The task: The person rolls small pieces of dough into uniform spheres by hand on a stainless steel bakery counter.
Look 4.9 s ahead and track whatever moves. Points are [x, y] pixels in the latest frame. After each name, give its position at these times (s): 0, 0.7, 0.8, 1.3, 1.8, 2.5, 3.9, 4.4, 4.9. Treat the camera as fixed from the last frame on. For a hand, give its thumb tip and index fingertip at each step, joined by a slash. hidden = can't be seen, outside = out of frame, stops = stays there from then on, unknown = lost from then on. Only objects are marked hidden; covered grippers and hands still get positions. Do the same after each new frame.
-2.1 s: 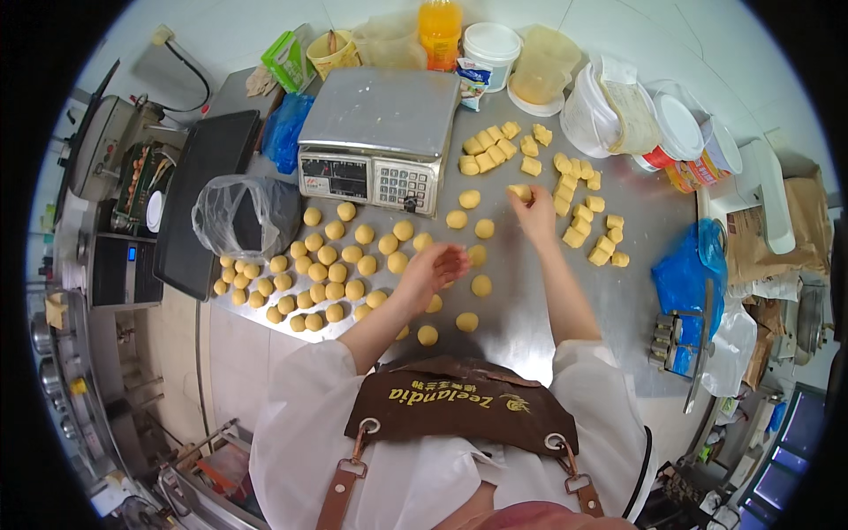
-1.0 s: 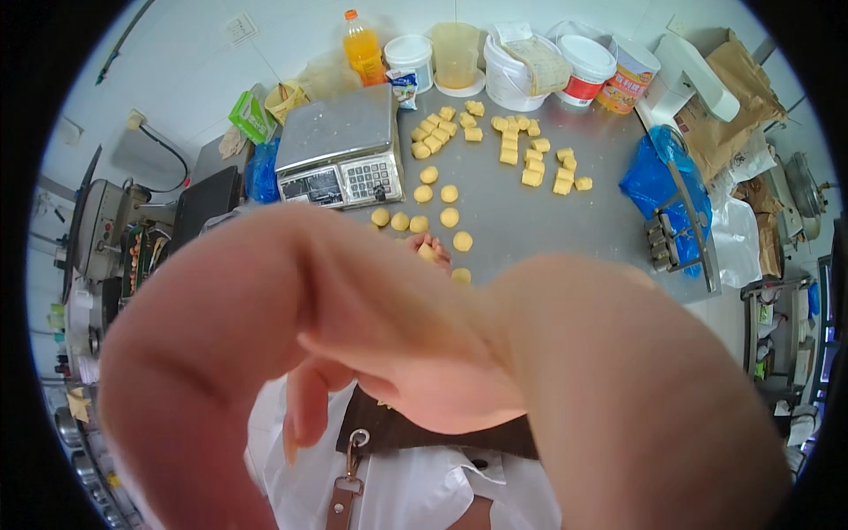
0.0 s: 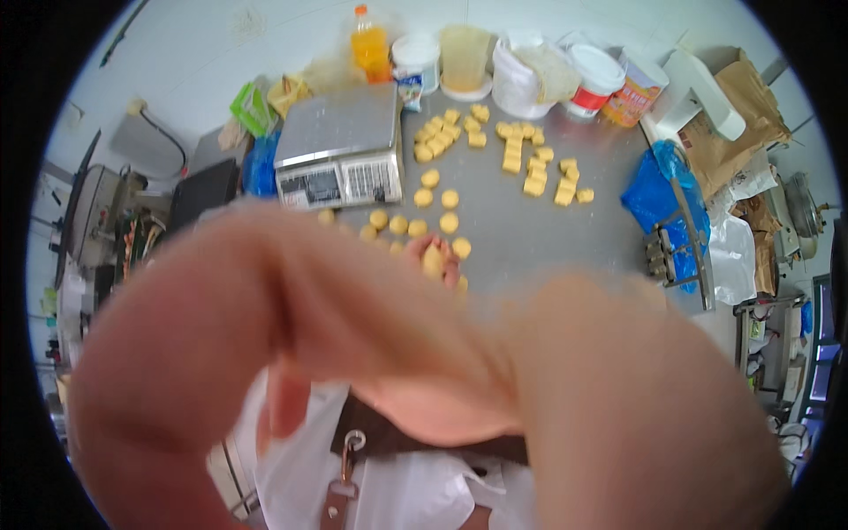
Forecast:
yellow dough piece: [433, 261] hidden hidden hidden [432, 237] [452, 194] [469, 216] stops
yellow dough piece: [534, 187] [534, 187] [534, 187] [534, 187] [534, 187] [534, 187] [454, 238] hidden hidden
left hand: [431, 231]/[431, 241] [439, 198]/[478, 193] [433, 194]/[477, 188] [454, 200]/[496, 191] [425, 199]/[430, 220] [469, 192]/[467, 187] [451, 202]/[462, 214] [471, 202]/[511, 202] [445, 208]/[495, 189]
right hand: [324, 453]/[269, 485] [418, 226]/[405, 196] [424, 259]/[407, 228] [430, 277]/[411, 232] [498, 228]/[500, 181] [532, 258]/[532, 247] [488, 223]/[486, 191] [433, 250]/[421, 214] [423, 281]/[407, 219]

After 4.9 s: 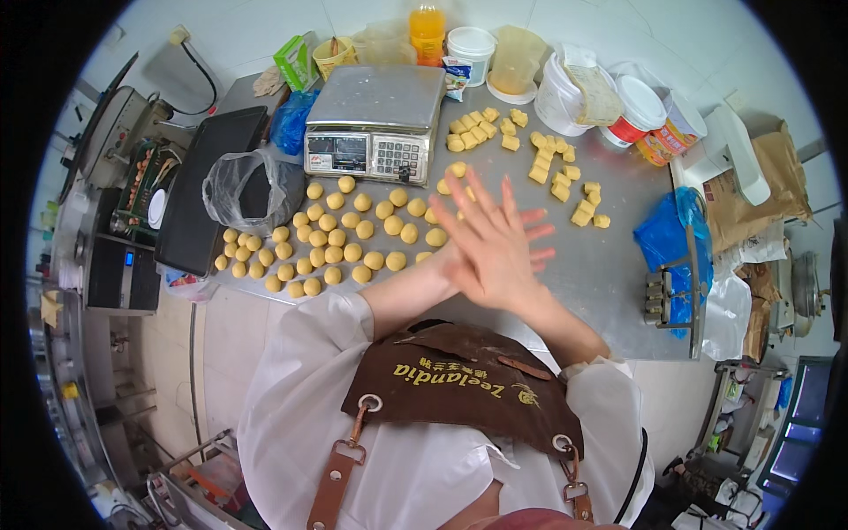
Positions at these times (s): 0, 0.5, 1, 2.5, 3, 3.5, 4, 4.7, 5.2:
yellow dough piece: hidden hidden [470, 241] [505, 250] stops
yellow dough piece: [580, 217] [580, 217] [580, 217] [493, 234] [492, 230] [490, 226] [489, 222] [470, 224] [503, 194]
left hand: [475, 200]/[525, 194] [494, 179]/[535, 188] [464, 205]/[481, 218] [495, 203]/[507, 215] [515, 195]/[554, 206] [501, 195]/[542, 195] [489, 186]/[504, 198] [475, 195]/[478, 209] [493, 179]/[497, 184]
right hand: [439, 264]/[438, 202] [475, 211]/[474, 175] [503, 249]/[517, 204] [522, 220]/[537, 185] [466, 224]/[460, 188] [450, 252]/[447, 189] [512, 205]/[512, 170] [547, 246]/[548, 221] [594, 224]/[608, 221]

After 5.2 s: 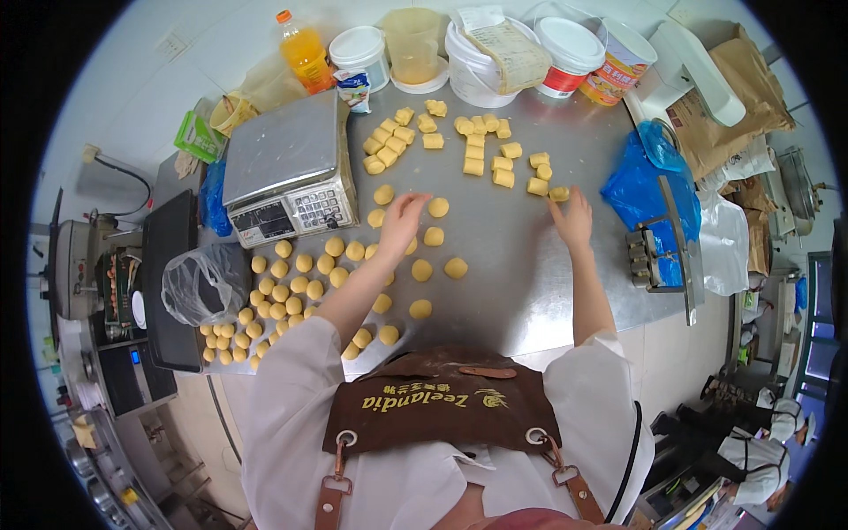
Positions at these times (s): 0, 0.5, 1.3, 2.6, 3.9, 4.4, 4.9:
yellow dough piece: [559, 193] [501, 219] hidden [415, 272] [447, 303] stops
yellow dough piece: [537, 187] [537, 187] [537, 187] hidden [430, 264] [414, 270] [416, 261]
left hand: [421, 197]/[428, 198] [439, 226]/[465, 238] [410, 225]/[467, 213] [406, 225]/[405, 260] [423, 220]/[450, 234] [400, 220]/[421, 237] [394, 206]/[447, 190]
right hand: [552, 199]/[567, 190] [501, 230]/[506, 207] [419, 277]/[402, 244] [482, 271]/[471, 218] [431, 300]/[437, 248] [428, 262]/[420, 225] [381, 295]/[357, 263]

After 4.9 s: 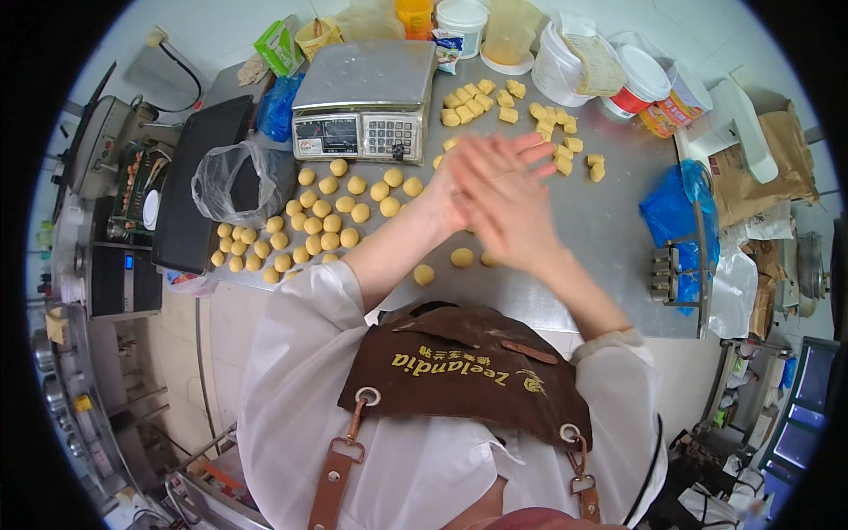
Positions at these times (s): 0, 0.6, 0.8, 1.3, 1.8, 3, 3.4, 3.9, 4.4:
yellow dough piece: [490, 195] [501, 179] [486, 186] [485, 179] hidden hidden hidden hidden hidden
yellow dough piece: [596, 172] [596, 172] [596, 172] [596, 172] [596, 172] [498, 200] [490, 201] hidden hidden
left hand: [494, 135]/[538, 141] [485, 128]/[532, 139] [471, 135]/[505, 139] [474, 144]/[500, 152] [524, 162]/[517, 188] [499, 169]/[516, 182] [494, 155]/[521, 169] [497, 158]/[544, 166] [487, 155]/[538, 161]
right hand: [467, 202]/[457, 164] [473, 190]/[490, 125] [468, 217]/[484, 133] [559, 191]/[557, 165] [589, 237]/[580, 232] [507, 208]/[518, 178] [524, 193]/[529, 164] [474, 213]/[470, 174] [459, 236]/[464, 175]

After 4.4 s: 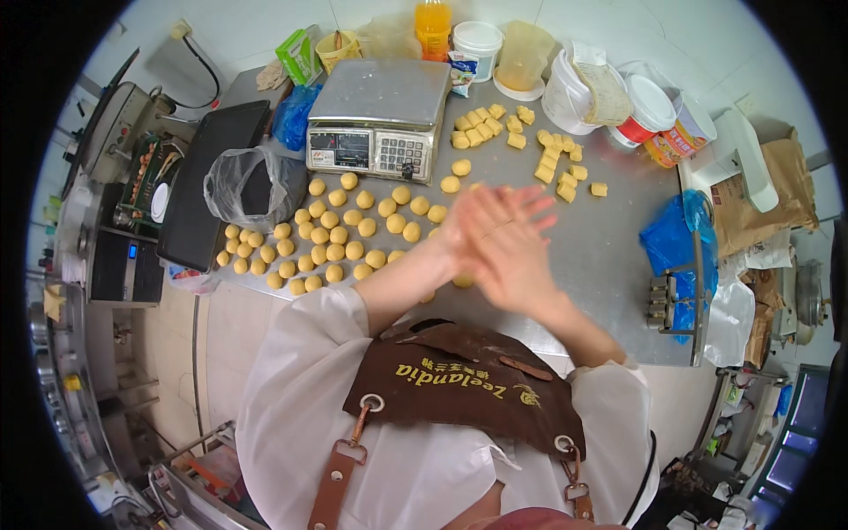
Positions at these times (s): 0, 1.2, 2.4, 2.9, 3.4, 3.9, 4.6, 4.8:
yellow dough piece: hidden [479, 212] [495, 177] stops
yellow dough piece: [566, 192] hidden [558, 200] [485, 225] hidden hidden [474, 213] [492, 214]
left hand: [492, 180]/[541, 187] [472, 177]/[486, 187] [481, 199]/[496, 210] [495, 188]/[492, 206] [505, 183]/[539, 197] [503, 181]/[542, 190] [468, 176]/[471, 194] [489, 172]/[521, 181]
right hand: [461, 256]/[469, 198] [519, 222]/[530, 168] [549, 200]/[558, 199] [506, 239]/[532, 193] [488, 232]/[487, 198] [488, 228]/[487, 181] [516, 225]/[539, 164] [514, 207]/[518, 166]

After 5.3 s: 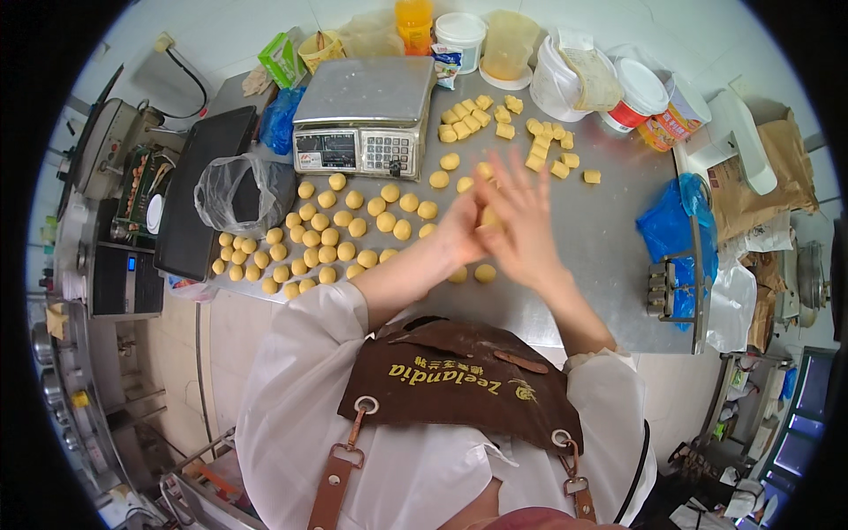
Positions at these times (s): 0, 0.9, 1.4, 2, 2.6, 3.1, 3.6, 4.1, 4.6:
yellow dough piece: [489, 217] [525, 241] stops
yellow dough piece: [591, 176] [591, 176] [567, 177] [478, 219] [483, 224] [488, 230] [473, 212] [537, 189] [537, 189]
left hand: [485, 173]/[513, 183] [483, 196]/[495, 205] [480, 203]/[497, 214] [482, 176]/[488, 192] [499, 180]/[537, 189] [486, 173]/[535, 173] [479, 171]/[472, 192] [529, 165]/[534, 170] [477, 187]/[492, 196]
right hand: [477, 221]/[479, 177] [587, 189]/[604, 185] [560, 179]/[571, 168] [516, 211]/[520, 173] [488, 217]/[485, 180] [467, 240]/[476, 175] [536, 219]/[547, 165] [579, 217]/[575, 204] [555, 180]/[560, 161]

